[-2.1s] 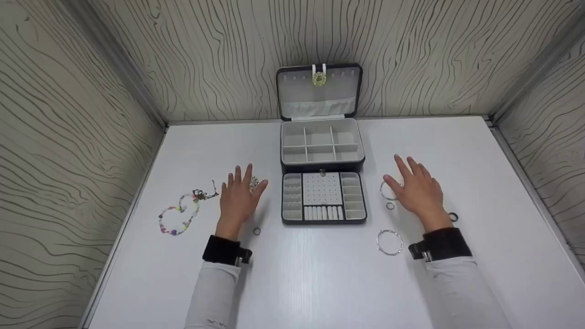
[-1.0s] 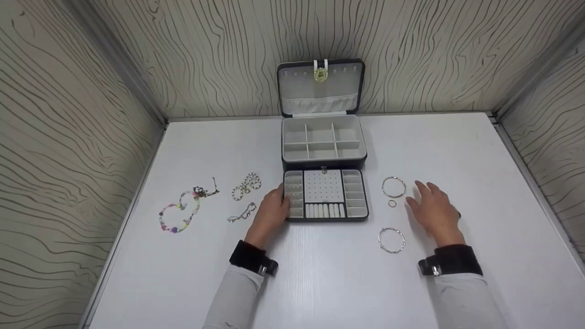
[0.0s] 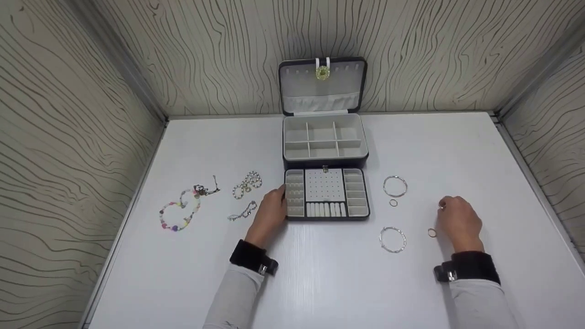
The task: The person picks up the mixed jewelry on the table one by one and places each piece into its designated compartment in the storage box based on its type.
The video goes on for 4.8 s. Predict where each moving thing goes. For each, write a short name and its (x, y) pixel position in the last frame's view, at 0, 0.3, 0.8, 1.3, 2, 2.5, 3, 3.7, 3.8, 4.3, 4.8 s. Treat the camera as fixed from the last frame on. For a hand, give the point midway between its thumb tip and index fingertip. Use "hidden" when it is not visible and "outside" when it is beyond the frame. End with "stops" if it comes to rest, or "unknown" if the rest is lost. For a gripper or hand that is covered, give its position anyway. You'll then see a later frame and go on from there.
pearl stud earring: (441, 207) (443, 203) (394, 191) (350, 191) (337, 186) (332, 190) stops
right hand: (447, 215) (448, 211) (399, 199) (357, 198) (343, 193) (339, 197) (338, 199) (363, 196) (375, 196) (435, 195) (448, 212)

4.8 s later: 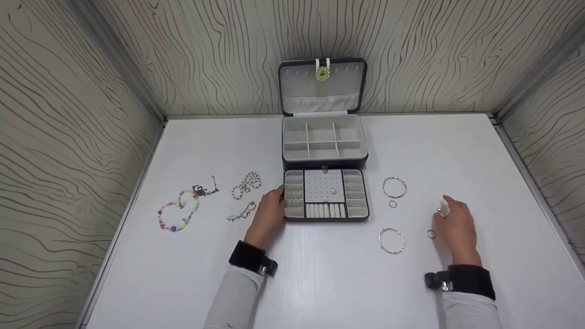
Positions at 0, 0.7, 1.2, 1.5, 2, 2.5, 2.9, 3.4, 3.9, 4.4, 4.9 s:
pearl stud earring: (440, 210) (437, 214) (419, 189) (383, 187) (352, 187) (344, 188) (341, 188) stops
right hand: (447, 213) (443, 221) (425, 196) (390, 194) (358, 194) (351, 195) (348, 195) (345, 197) (345, 196) (346, 194) (373, 191)

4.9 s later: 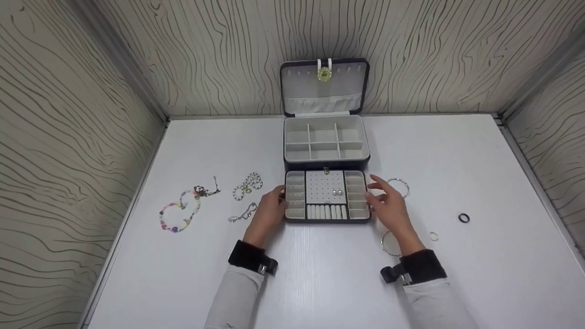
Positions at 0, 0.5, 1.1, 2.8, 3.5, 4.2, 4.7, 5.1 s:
black ring: (463, 218) hidden hidden (456, 222) (376, 195) (343, 207) stops
right hand: (375, 193) (445, 199) (461, 221) (470, 223) (382, 201) (348, 217) stops

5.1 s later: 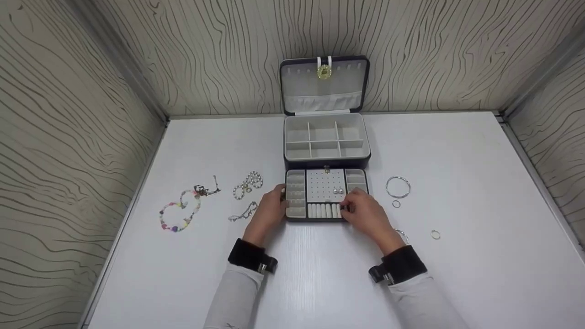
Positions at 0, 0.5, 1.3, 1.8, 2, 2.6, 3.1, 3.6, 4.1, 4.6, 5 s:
thin gold ring: (435, 235) (435, 235) (435, 235) (433, 234) (433, 234) (431, 233) (417, 222) (362, 209) (340, 207) (337, 209) (336, 211)
right hand: (349, 217) (348, 220) (356, 215) (422, 219) (434, 230) (438, 242) (424, 230) (372, 215) (349, 213) (344, 217) (344, 219)

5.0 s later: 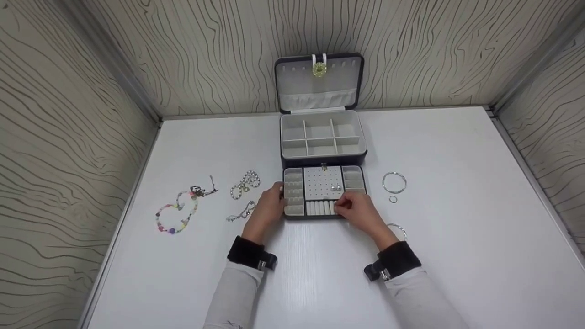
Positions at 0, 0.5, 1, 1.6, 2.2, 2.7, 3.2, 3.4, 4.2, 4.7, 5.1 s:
small silver ring: (393, 199) (393, 199) (393, 199) (393, 199) (393, 199) (393, 199) (393, 199) (394, 199) (392, 200) (374, 200) (358, 202)
right hand: (343, 215) (342, 217) (341, 219) (385, 209) (415, 212) (402, 206) (399, 206) (400, 206) (400, 208) (383, 204) (367, 209)

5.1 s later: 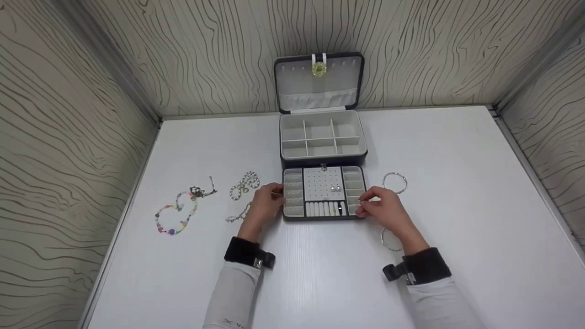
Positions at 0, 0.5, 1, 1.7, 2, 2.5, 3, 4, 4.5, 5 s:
small silver ring: (358, 204) (339, 207) (330, 208) stops
left hand: (291, 201) (291, 200) (291, 200) (291, 200) (291, 200) (292, 200) (291, 200) (291, 200) (280, 202) (251, 212)
right hand: (368, 210) (348, 213) (338, 214) (334, 217) (334, 217) (335, 217) (336, 212) (369, 199) (371, 198) (372, 195)

